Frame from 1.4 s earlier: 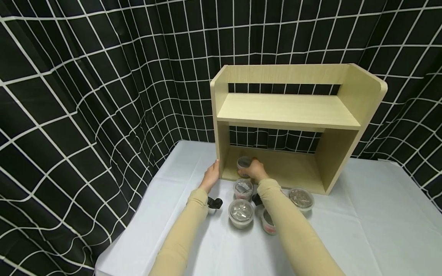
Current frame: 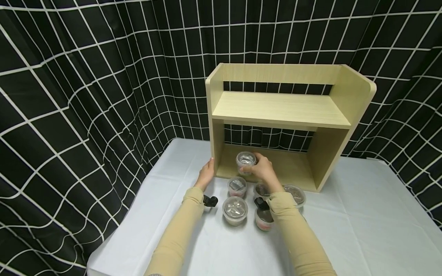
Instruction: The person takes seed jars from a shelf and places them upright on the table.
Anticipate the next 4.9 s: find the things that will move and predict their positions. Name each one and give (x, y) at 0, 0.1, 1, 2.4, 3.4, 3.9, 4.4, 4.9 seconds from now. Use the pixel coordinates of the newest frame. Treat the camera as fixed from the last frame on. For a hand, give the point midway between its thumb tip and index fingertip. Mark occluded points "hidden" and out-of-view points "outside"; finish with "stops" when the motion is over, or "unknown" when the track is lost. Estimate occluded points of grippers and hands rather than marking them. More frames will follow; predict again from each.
clear plastic seed jar with lid: (246, 163) (248, 164) (269, 174) (296, 202) (301, 218) (300, 221) stops
right hand: (251, 162) (254, 162) (274, 172) (301, 200) (307, 216) (306, 220) unknown

